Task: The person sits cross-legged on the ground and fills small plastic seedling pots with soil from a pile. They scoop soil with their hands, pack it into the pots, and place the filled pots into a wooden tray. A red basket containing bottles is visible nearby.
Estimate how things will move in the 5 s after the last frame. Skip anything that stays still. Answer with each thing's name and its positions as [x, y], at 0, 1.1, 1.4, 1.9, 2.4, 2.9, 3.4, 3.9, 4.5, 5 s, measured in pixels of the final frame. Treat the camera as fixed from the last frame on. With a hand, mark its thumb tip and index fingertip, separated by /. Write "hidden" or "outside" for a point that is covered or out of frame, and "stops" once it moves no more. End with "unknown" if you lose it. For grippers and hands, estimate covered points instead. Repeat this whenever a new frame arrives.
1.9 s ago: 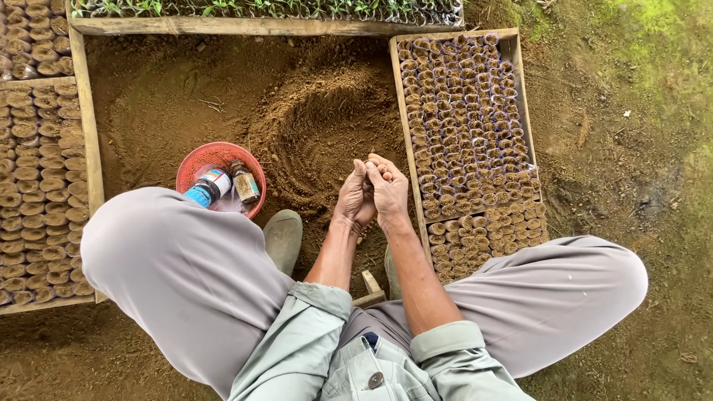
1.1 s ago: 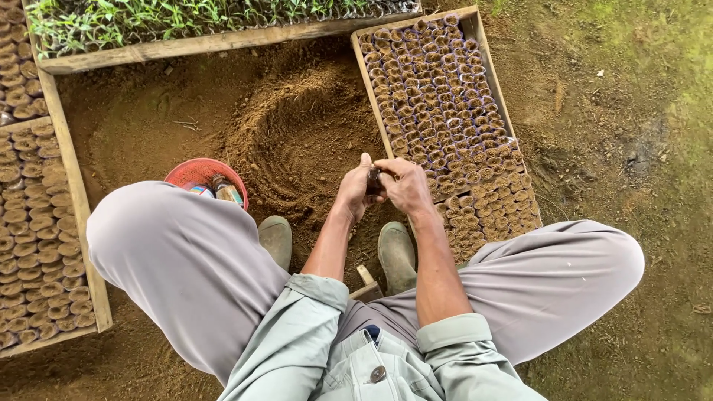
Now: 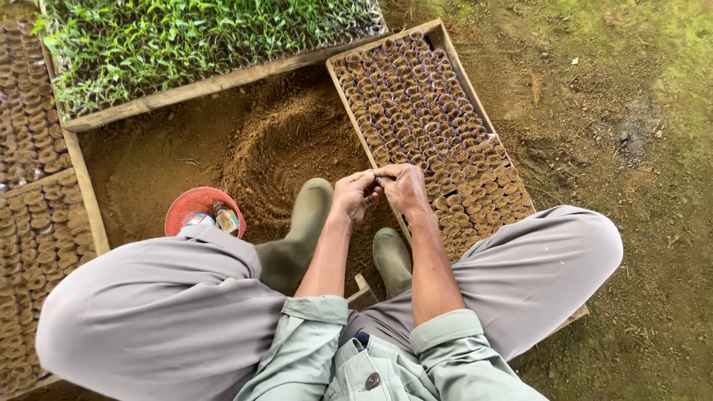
small plastic seedling pot: [375, 184] [429, 64] [416, 78] [416, 76] hidden hidden hidden hidden hidden hidden
left hand: [371, 174]/[375, 172] [411, 83]/[406, 79] [406, 76]/[404, 72] [405, 79]/[402, 74] [392, 96]/[389, 93] [340, 153]/[341, 148] [300, 200]/[300, 195] [264, 225]/[265, 220] [247, 246]/[245, 243] [245, 224]/[262, 222]
right hand: [382, 179]/[369, 170] [435, 67]/[434, 61] [423, 77]/[422, 73] [424, 72]/[412, 72] [423, 71]/[418, 59] [343, 131]/[345, 122] [307, 184]/[305, 176] [277, 202]/[275, 197] [234, 224]/[234, 225] [254, 203]/[255, 205]

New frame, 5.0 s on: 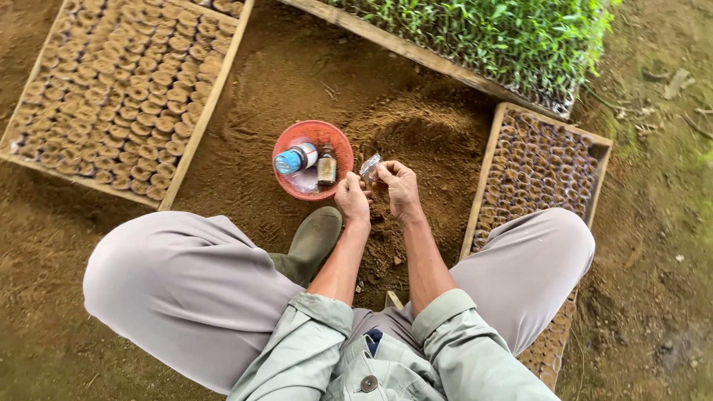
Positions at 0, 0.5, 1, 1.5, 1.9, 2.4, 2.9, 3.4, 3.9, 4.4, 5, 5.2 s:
small plastic seedling pot: [370, 167] [409, 185] [420, 171] [434, 181] [441, 178] [438, 184] [439, 182] [434, 186] [434, 192] [414, 191] [379, 187] [383, 189]
left hand: [350, 173]/[359, 181] [402, 171]/[404, 183] [413, 164]/[412, 167] [428, 173]/[430, 173] [436, 176]/[438, 177] [439, 181]/[440, 184] [422, 171]/[423, 183] [429, 179]/[430, 187] [425, 180]/[427, 188] [408, 177]/[412, 184] [368, 172]/[375, 179] [372, 175]/[380, 180]
right hand: [378, 166]/[377, 168] [419, 181]/[418, 178] [427, 179]/[428, 177] [438, 183]/[436, 181] [445, 180]/[445, 182] [438, 185]/[440, 183] [450, 186]/[450, 184] [437, 185]/[442, 182] [440, 188]/[435, 185] [436, 183]/[438, 182] [376, 216]/[395, 212] [375, 218]/[381, 212]

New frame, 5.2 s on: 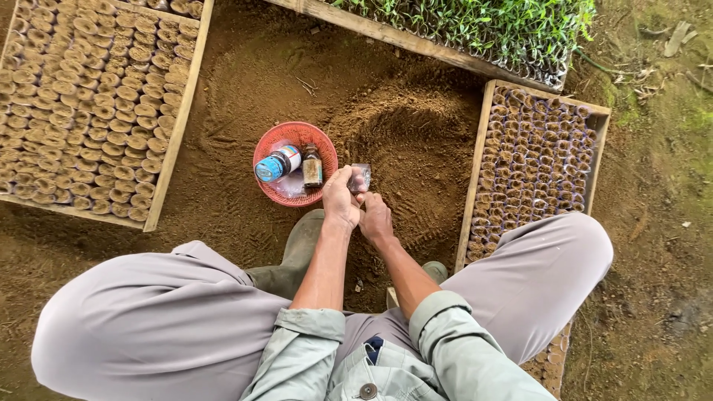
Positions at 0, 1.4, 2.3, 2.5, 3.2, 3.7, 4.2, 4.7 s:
small plastic seedling pot: [359, 178] [379, 179] [381, 179] [381, 180] [389, 188] [397, 188] [394, 194] [366, 174]
left hand: [346, 164]/[355, 170] [370, 162]/[375, 169] [371, 163]/[374, 170] [371, 164]/[375, 171] [381, 171]/[385, 180] [385, 173]/[390, 182] [381, 173]/[390, 180] [361, 167]/[364, 169]
right hand: [356, 208]/[361, 201] [400, 174]/[394, 169] [402, 176]/[395, 171] [402, 178]/[394, 172] [398, 181]/[390, 174] [401, 189]/[407, 168] [399, 188]/[395, 180] [388, 193]/[391, 192]

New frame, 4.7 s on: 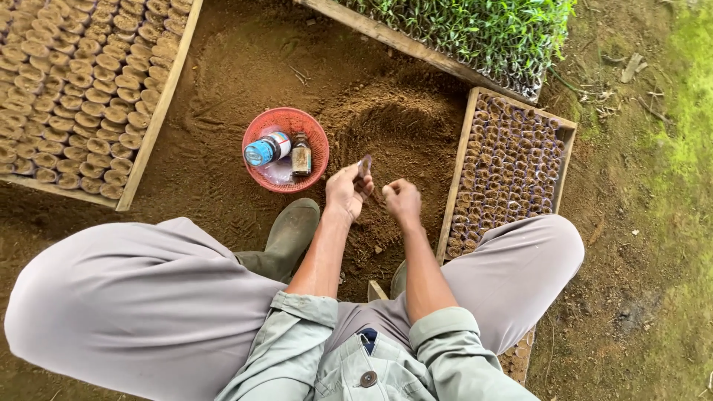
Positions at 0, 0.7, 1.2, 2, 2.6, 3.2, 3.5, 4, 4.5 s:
small plastic seedling pot: [363, 170] [347, 156] [369, 168] [383, 170] [384, 172] [388, 172] stops
left hand: [359, 163]/[361, 165] [335, 145]/[341, 147] [358, 154]/[361, 159] [370, 159]/[371, 165] [371, 163]/[370, 169] [381, 161]/[383, 163] [381, 161]/[384, 157] [379, 159]/[385, 150] [382, 162]/[389, 155]
right hand: [381, 191]/[383, 191] [340, 197]/[346, 190] [403, 172]/[400, 170] [400, 169]/[393, 163] [400, 173]/[397, 160] [399, 169]/[402, 165] [399, 171]/[400, 167] [407, 161]/[408, 163] [390, 164]/[398, 156]

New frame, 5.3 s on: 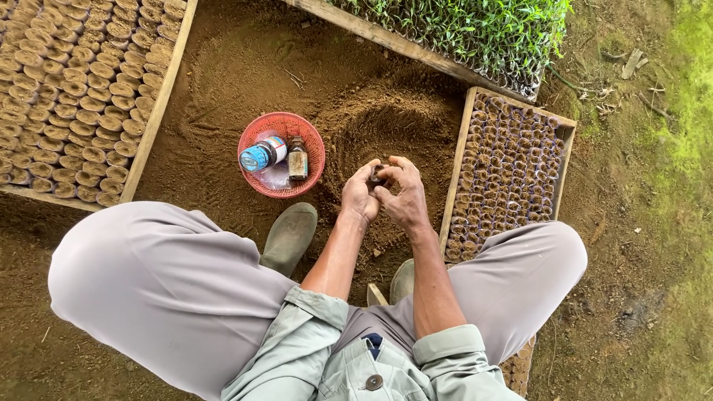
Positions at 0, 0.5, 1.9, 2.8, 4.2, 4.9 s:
small plastic seedling pot: [377, 176] [362, 170] [376, 166] [393, 172] [404, 178] [428, 183]
left hand: [369, 164]/[375, 159] [358, 155]/[363, 153] [363, 150]/[373, 149] [378, 156]/[385, 156] [398, 160]/[406, 159] [420, 169]/[427, 163]
right hand: [377, 190]/[378, 177] [387, 174]/[386, 179] [409, 168]/[408, 164] [412, 176]/[407, 165] [408, 182]/[408, 177] [449, 181]/[456, 172]

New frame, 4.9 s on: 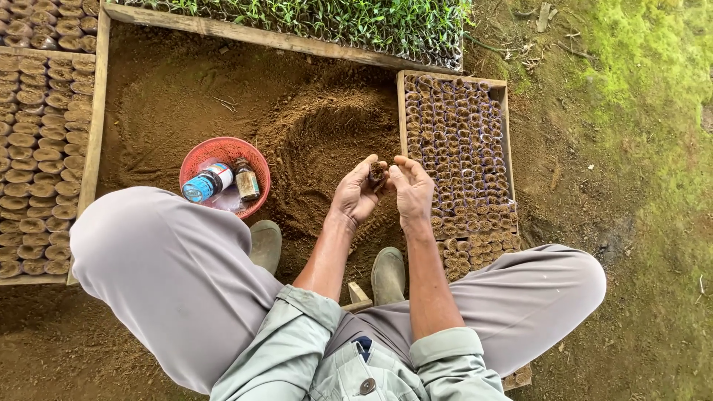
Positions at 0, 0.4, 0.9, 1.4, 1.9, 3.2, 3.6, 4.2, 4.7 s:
small plastic seedling pot: [378, 174] [375, 173] [370, 174] [329, 174] [292, 169] [332, 166] [355, 168] [386, 175] [411, 199]
left hand: [365, 163]/[372, 155] [368, 163]/[374, 153] [362, 162]/[370, 156] [315, 163]/[322, 156] [274, 160]/[282, 151] [319, 155]/[326, 148] [346, 158]/[352, 146] [371, 159]/[388, 157] [403, 180]/[411, 191]
right hand: [392, 167]/[397, 157] [383, 165]/[384, 160] [387, 163]/[385, 163] [356, 189]/[358, 194] [297, 222]/[314, 213] [344, 153]/[345, 145] [356, 151]/[356, 147] [422, 158]/[415, 157] [418, 188]/[416, 181]

